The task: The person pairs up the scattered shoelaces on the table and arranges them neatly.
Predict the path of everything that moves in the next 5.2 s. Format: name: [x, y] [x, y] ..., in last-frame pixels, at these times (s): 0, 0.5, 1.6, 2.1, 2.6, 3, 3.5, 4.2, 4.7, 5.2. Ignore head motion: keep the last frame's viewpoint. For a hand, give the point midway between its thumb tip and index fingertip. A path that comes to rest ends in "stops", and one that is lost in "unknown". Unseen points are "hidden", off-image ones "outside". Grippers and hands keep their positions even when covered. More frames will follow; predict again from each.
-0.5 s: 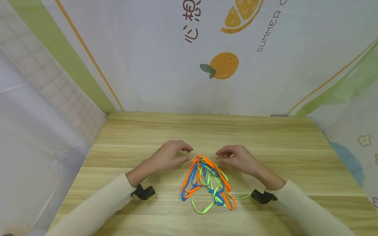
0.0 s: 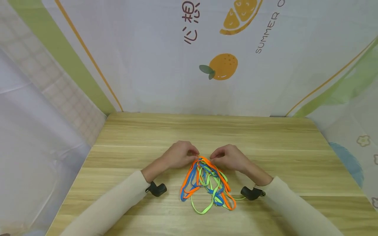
orange shoelace: [203, 159] [204, 159] [206, 160] [208, 159] [207, 157] [208, 157] [209, 157] [206, 153] [207, 151] [208, 149]
left hand: [195, 157] [195, 161] [192, 161] [183, 159] [173, 157] [163, 160] [151, 158] [137, 149] [133, 147] [131, 145]
right hand: [208, 162] [207, 166] [216, 165] [228, 162] [240, 159] [251, 159] [260, 158] [270, 154] [278, 152] [284, 149]

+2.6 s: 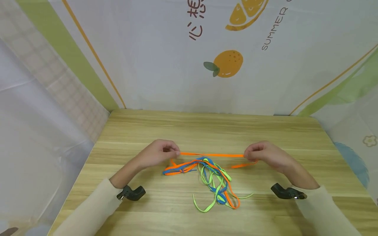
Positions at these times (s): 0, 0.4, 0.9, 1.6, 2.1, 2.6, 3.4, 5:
orange shoelace: [211, 155] [212, 156] [212, 155] [209, 151] [211, 150] [212, 148] [212, 143] [215, 121]
left hand: [176, 155] [166, 158] [154, 155] [140, 146] [136, 145] [134, 143] [129, 138] [131, 117]
right hand: [244, 158] [255, 158] [264, 157] [274, 154] [282, 151] [289, 149] [289, 148] unknown

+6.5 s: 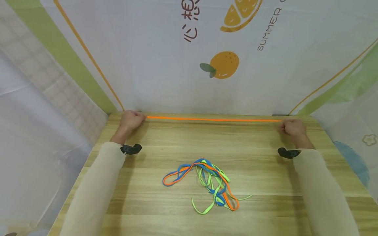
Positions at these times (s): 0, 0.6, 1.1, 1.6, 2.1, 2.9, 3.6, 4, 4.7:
left hand: [141, 120] [144, 122] [144, 122] [144, 122] [142, 123] [138, 125] [173, 145] [185, 163] [187, 172]
right hand: [279, 123] [276, 126] [275, 126] [274, 127] [275, 126] [277, 126] [244, 139] [223, 159] [214, 175]

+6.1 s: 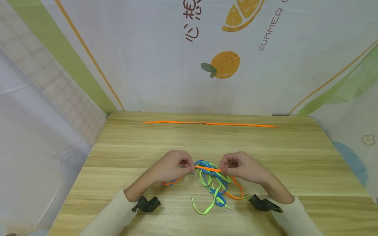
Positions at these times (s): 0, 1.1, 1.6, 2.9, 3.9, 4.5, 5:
orange shoelace: [208, 169] [209, 155] [209, 145] [209, 139] [209, 136] stops
left hand: [190, 171] [170, 157] [156, 147] [133, 139] [127, 134] [125, 133] [126, 130]
right hand: [219, 173] [244, 159] [256, 153] [279, 142] [286, 141] [288, 140] [288, 138]

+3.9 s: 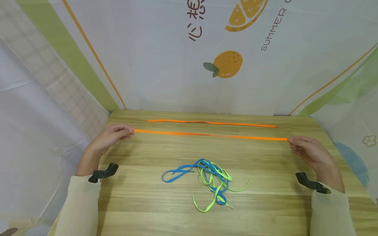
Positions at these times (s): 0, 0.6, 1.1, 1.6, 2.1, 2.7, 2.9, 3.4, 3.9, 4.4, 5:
orange shoelace: [211, 135] [211, 134] [211, 133] [213, 132] [214, 129] stops
left hand: [130, 132] [128, 131] [128, 129] [129, 129] [136, 123] [140, 122] [142, 122] [144, 124] [144, 125] [143, 124] [137, 125]
right hand: [288, 141] [289, 140] [289, 138] [290, 138] [287, 135] [280, 129] [278, 128] [275, 129] stops

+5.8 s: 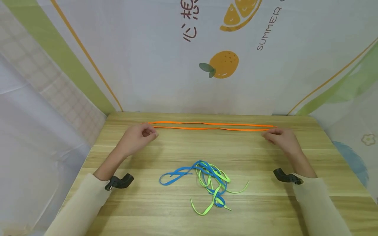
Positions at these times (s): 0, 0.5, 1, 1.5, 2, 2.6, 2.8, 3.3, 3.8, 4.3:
blue shoelace: [197, 165] [197, 165] [197, 165] [196, 167] [195, 169] [197, 161] [198, 158] [203, 161] [207, 160] [211, 159]
left hand: [154, 135] [178, 164] [182, 174] [184, 173] [187, 172] [182, 166] [177, 165] [171, 164] [167, 162] [166, 161]
right hand: [260, 135] [231, 150] [210, 163] [200, 164] [196, 171] [206, 164] [213, 164] [231, 166] [250, 165] [263, 164]

